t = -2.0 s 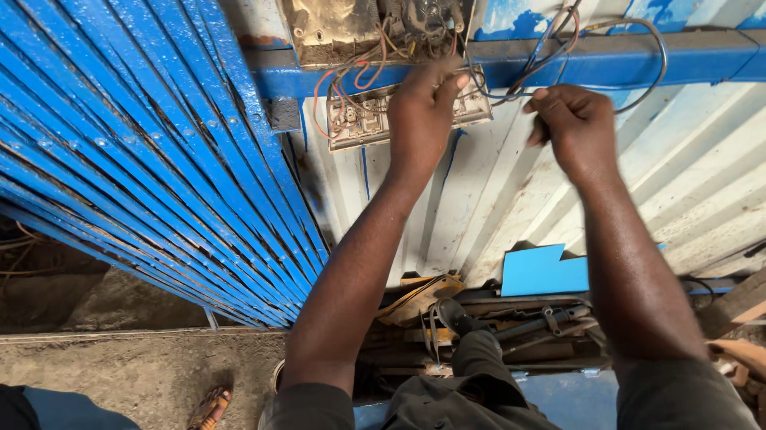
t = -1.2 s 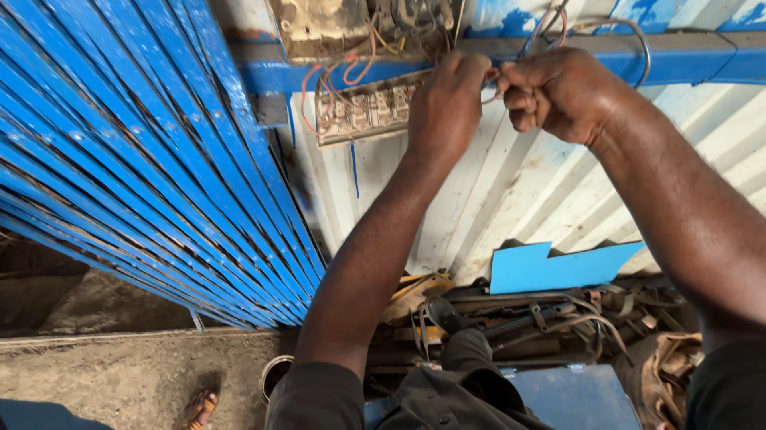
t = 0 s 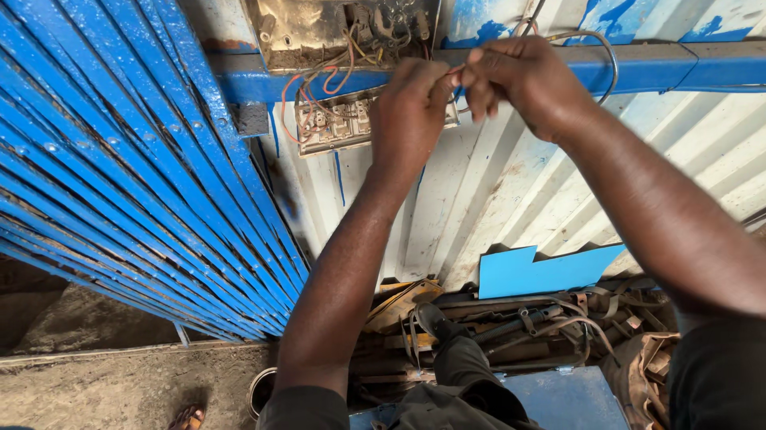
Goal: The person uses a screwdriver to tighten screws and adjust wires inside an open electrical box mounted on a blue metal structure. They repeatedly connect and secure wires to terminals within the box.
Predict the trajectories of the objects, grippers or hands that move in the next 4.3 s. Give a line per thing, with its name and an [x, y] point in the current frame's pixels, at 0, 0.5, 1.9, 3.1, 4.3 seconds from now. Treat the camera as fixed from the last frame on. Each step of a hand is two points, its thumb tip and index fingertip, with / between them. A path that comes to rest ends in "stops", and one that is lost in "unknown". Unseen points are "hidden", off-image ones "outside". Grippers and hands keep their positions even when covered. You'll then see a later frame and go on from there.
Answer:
white switch panel: [364, 119] [364, 119] [379, 110] [376, 110] [383, 105]
yellow screwdriver: hidden [364, 165] [310, 224] [355, 109] [369, 108]
red wire: [456, 72] [414, 80] stops
left hand: [451, 80]/[443, 77] [360, 68]/[362, 63] [320, 230]/[296, 214] [353, 119]/[343, 95] [379, 112]/[369, 75]
right hand: [473, 59]/[467, 79] [479, 76]/[458, 39] [362, 152]/[362, 123] [357, 150]/[354, 132] [362, 144]/[357, 120]

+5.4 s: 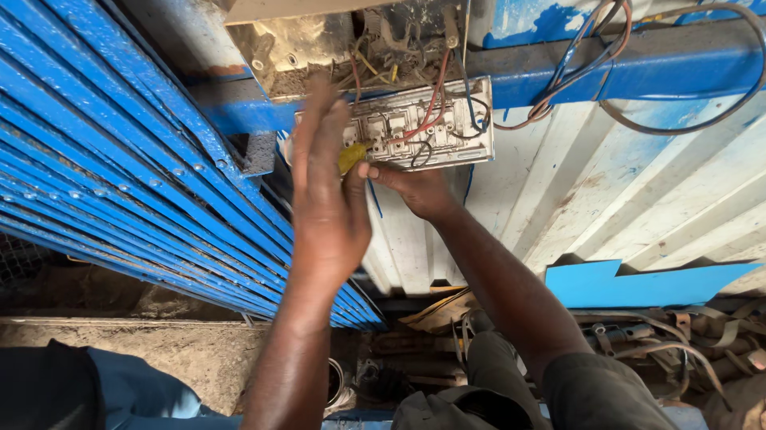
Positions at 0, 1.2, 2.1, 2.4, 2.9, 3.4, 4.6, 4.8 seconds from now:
yellow screwdriver: [352, 155] [351, 154] [337, 159] [346, 154] [347, 158] [374, 164] stops
left hand: [367, 160]/[342, 122] [366, 155]/[343, 112] [362, 143]/[326, 103] [364, 152]/[331, 108] [368, 157]/[328, 122] [385, 190]/[372, 188] [386, 201]/[380, 205] [378, 209]/[375, 207]
right hand: [373, 171]/[371, 140] [371, 172]/[368, 142] [369, 171]/[367, 146] [370, 171]/[369, 143] [370, 172]/[369, 147] [371, 177]/[366, 159] [374, 180]/[367, 166] [373, 178]/[366, 166]

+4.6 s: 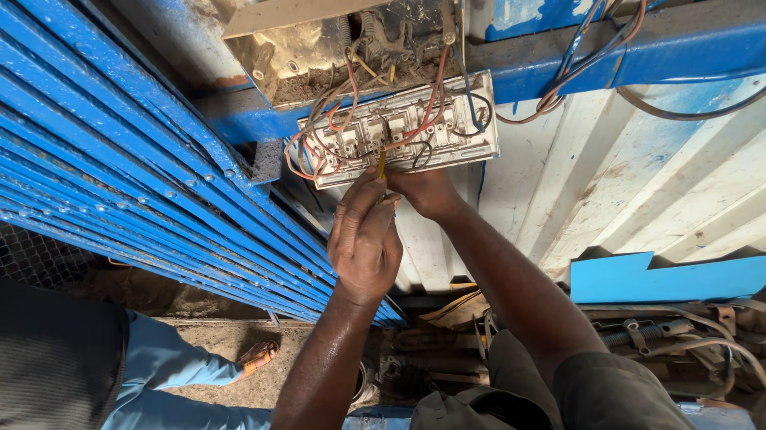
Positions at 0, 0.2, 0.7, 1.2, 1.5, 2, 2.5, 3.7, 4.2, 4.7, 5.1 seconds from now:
white switch panel: [400, 130] [399, 128] [396, 132] [376, 134] [393, 131] [393, 131] [393, 131] [393, 131] [393, 131] [393, 131] [383, 133]
yellow screwdriver: [382, 165] [379, 167] [357, 237] [359, 235] [365, 239] [467, 247] [449, 253] [473, 243] [473, 241] [421, 257] hidden
red wire: [434, 96] [434, 96] [434, 96] [429, 95] [426, 94] [482, 99] [494, 106] [497, 122] [491, 116] [448, 102] [434, 100]
left hand: [392, 198]/[386, 202] [384, 206]/[380, 205] [337, 182]/[346, 187] [331, 174]/[344, 181] [343, 181]/[354, 184] [507, 139]/[505, 163] [505, 164]/[504, 167] [510, 158]/[507, 160] [509, 150]/[510, 155] [449, 183]/[453, 179] [407, 178]/[408, 166]
right hand: [384, 178]/[377, 164] [383, 175]/[376, 164] [379, 174]/[380, 148] [389, 162]/[371, 153] [455, 128]/[460, 126] [502, 172]/[512, 174] [513, 186]/[504, 199] [521, 172]/[511, 181] [521, 169]/[522, 178] [477, 177]/[434, 161] [466, 159]/[433, 150]

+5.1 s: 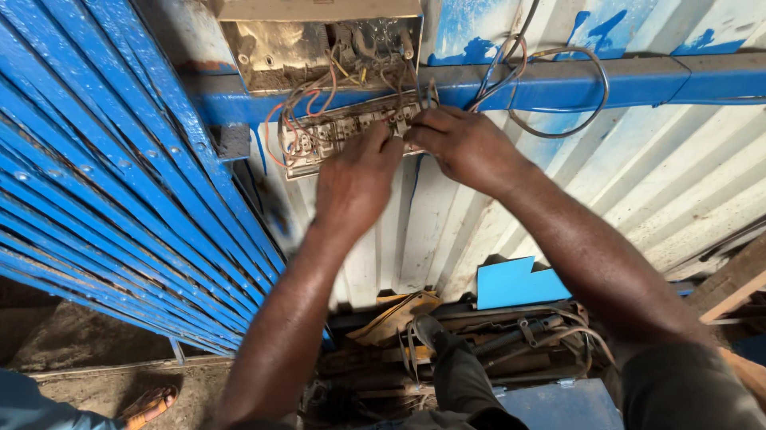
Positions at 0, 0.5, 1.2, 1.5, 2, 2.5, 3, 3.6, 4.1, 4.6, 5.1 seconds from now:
white switch panel: [357, 129] [366, 127] [354, 134] [356, 136] [354, 137] [354, 136] [358, 135] [361, 132] [365, 125] [368, 125] [370, 121]
red wire: [400, 103] [391, 112] [376, 119] [375, 121] hidden hidden hidden hidden [376, 119] [376, 118] [402, 92]
left hand: [388, 157]/[389, 147] [362, 172]/[361, 174] [333, 160]/[336, 162] [336, 159]/[340, 161] [336, 160]/[341, 162] [336, 157]/[342, 160] [336, 156]/[343, 161] [337, 153]/[346, 159] [338, 151]/[345, 156] stops
right hand: [431, 145]/[407, 137] [406, 117]/[396, 109] [403, 112]/[393, 109] [404, 115]/[395, 110] [395, 119]/[385, 114] [396, 120]/[390, 117] [400, 121]/[383, 116] [395, 122]/[381, 116] [392, 114]/[377, 115] [396, 114]/[377, 114] [385, 159]/[379, 150]

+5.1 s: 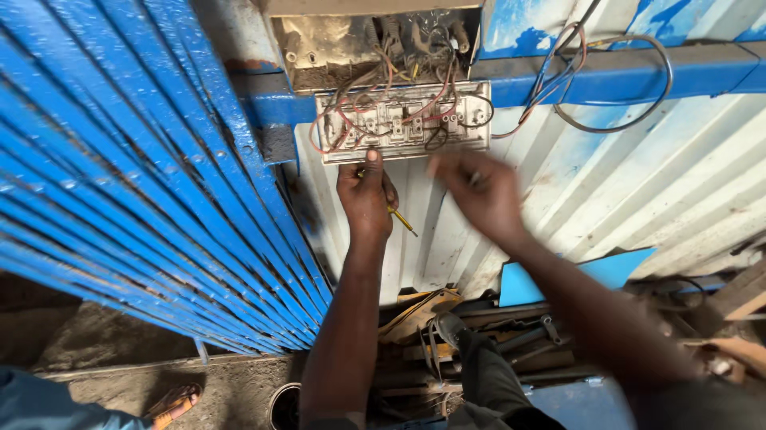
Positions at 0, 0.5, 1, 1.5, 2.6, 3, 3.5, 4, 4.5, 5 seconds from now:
white switch panel: [405, 122] [423, 127] stops
yellow screwdriver: [396, 215] [375, 236] [405, 128] [399, 133] [415, 106] [419, 113] [428, 110] [419, 117] [402, 99] [400, 100]
left hand: [374, 150]/[377, 159] [366, 191]/[357, 179] [400, 123]/[385, 116] [399, 134]/[377, 127] [416, 110]/[404, 72] [413, 115]/[409, 81] [419, 102]/[407, 65] [412, 102]/[391, 60] [418, 101]/[393, 51] [417, 97]/[392, 58]
right hand: [428, 165]/[422, 156] [416, 156]/[412, 131] [414, 161]/[409, 141] [413, 159]/[408, 135] [414, 159]/[408, 134] stops

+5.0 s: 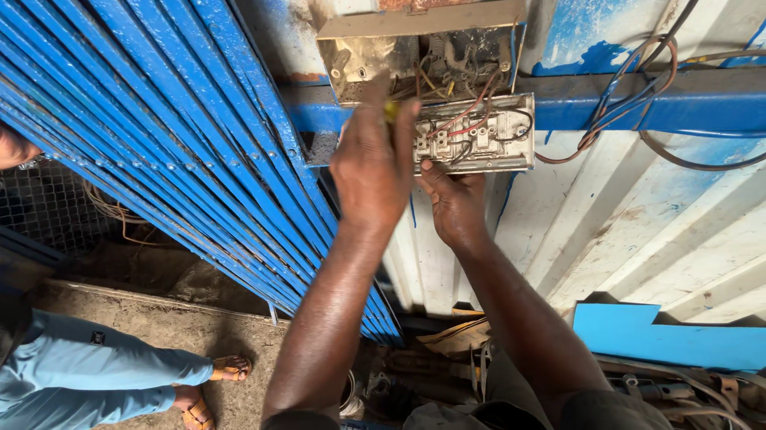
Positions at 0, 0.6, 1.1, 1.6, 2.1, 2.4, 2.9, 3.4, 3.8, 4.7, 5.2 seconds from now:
white switch panel: [448, 135] [449, 135] [451, 134] [453, 134] [450, 134] [451, 135] [441, 151] [408, 145] [407, 144] [413, 135] [416, 131]
yellow screwdriver: [391, 111] hidden hidden hidden [404, 94] [412, 112] [386, 259] [403, 228] [406, 231] [413, 210] [406, 208]
left hand: [415, 109]/[380, 72] [416, 108]/[381, 78] [429, 119]/[399, 61] [423, 98]/[405, 71] [417, 97]/[392, 76] [427, 124]/[416, 92] [382, 195]/[384, 196] [390, 169]/[394, 181] [391, 167]/[392, 179] [393, 161]/[399, 165] [388, 156]/[395, 166]
right hand: [426, 165]/[433, 141] [426, 165]/[431, 144] [427, 164]/[431, 143] [428, 162]/[431, 139] [429, 159]/[431, 136] [430, 162]/[433, 136] [433, 186]/[434, 169] [433, 127]/[422, 121] [446, 136]/[438, 129] [494, 156]/[506, 126] [507, 145]/[506, 125]

